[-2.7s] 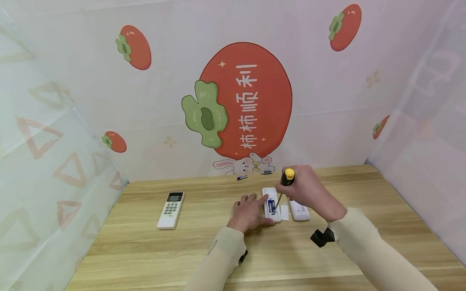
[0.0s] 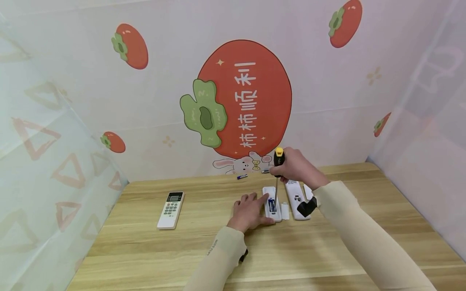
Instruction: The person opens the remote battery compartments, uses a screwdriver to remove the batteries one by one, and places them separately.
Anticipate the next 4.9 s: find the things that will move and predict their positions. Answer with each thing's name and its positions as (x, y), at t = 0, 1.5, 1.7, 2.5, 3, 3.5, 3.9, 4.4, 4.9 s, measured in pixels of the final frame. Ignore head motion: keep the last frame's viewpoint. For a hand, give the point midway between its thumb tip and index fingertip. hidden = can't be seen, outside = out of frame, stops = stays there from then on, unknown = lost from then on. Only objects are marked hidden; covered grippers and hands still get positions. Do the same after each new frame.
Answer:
black and yellow screwdriver: (278, 172) (280, 184) (282, 185) (284, 190) (283, 202) (285, 200) (289, 197) (295, 189) (303, 185)
blue and silver battery: (274, 205) (274, 205) (274, 205) (274, 206) (286, 224) (299, 245) (296, 248) (290, 251) (282, 256)
right hand: (271, 171) (273, 186) (275, 187) (277, 193) (274, 206) (274, 205) (277, 202) (284, 193) (294, 185)

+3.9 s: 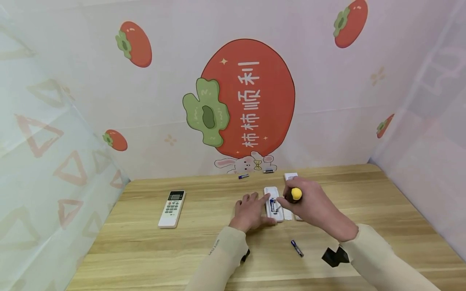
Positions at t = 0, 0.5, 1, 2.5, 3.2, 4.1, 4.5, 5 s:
black and yellow screwdriver: (291, 197) (298, 190) (306, 186) (324, 176) (326, 177) (332, 173) stops
blue and silver battery: (297, 248) (291, 252) (284, 256) (259, 275) (247, 284) (231, 288) (228, 290) hidden
right hand: (280, 203) (287, 193) (297, 186) (316, 172) (320, 173) (331, 169) stops

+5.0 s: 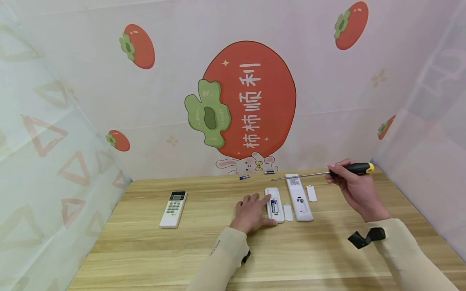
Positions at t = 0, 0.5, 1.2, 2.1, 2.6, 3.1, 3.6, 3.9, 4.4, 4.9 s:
black and yellow screwdriver: (329, 173) (329, 178) (315, 183) (303, 174) (288, 166) (282, 164) (286, 169) (288, 169) (286, 171) (284, 175)
right hand: (331, 169) (324, 173) (309, 179) (295, 173) (281, 166) (275, 164) (278, 169) (280, 170) (278, 173) (276, 178)

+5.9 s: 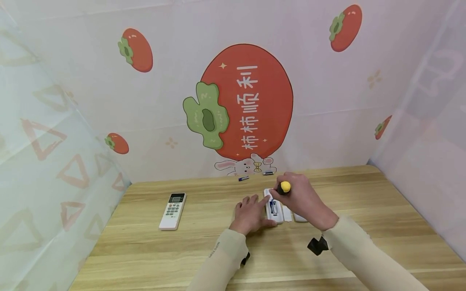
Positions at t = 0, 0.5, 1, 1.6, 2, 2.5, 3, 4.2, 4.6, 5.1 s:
black and yellow screwdriver: (280, 192) (280, 182) (278, 182) (277, 176) (275, 172) (275, 170) (276, 174) (276, 171) (273, 164) (270, 165)
right hand: (271, 194) (272, 184) (269, 187) (267, 178) (266, 173) (266, 169) (264, 177) (268, 171) (265, 163) (262, 165)

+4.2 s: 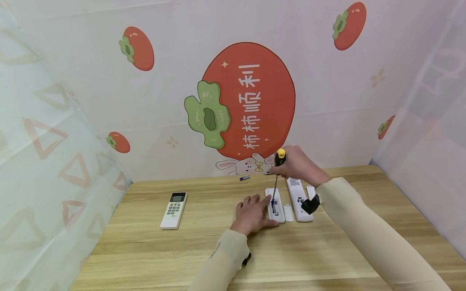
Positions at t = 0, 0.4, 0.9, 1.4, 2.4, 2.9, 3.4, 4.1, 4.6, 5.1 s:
black and yellow screwdriver: (278, 171) (275, 164) (272, 164) (271, 163) (280, 162) (281, 161) (289, 160) (304, 165) (318, 170) (330, 175)
blue and silver battery: (273, 207) (273, 207) (273, 207) (273, 207) (236, 185) (229, 180) (226, 177) stops
right hand: (270, 171) (267, 163) (263, 164) (262, 161) (270, 159) (272, 158) (280, 156) (296, 161) (311, 165) (323, 169)

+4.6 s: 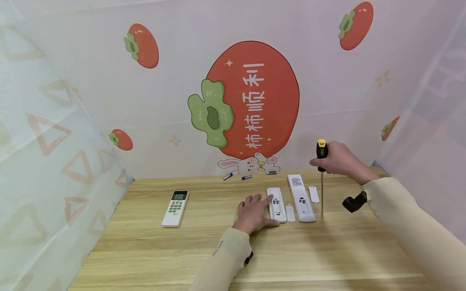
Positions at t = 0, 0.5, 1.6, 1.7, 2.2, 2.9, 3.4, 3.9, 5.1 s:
black and yellow screwdriver: (322, 171) (334, 176) hidden hidden (350, 194) (348, 201) (347, 203) stops
right hand: (314, 165) (326, 170) unknown

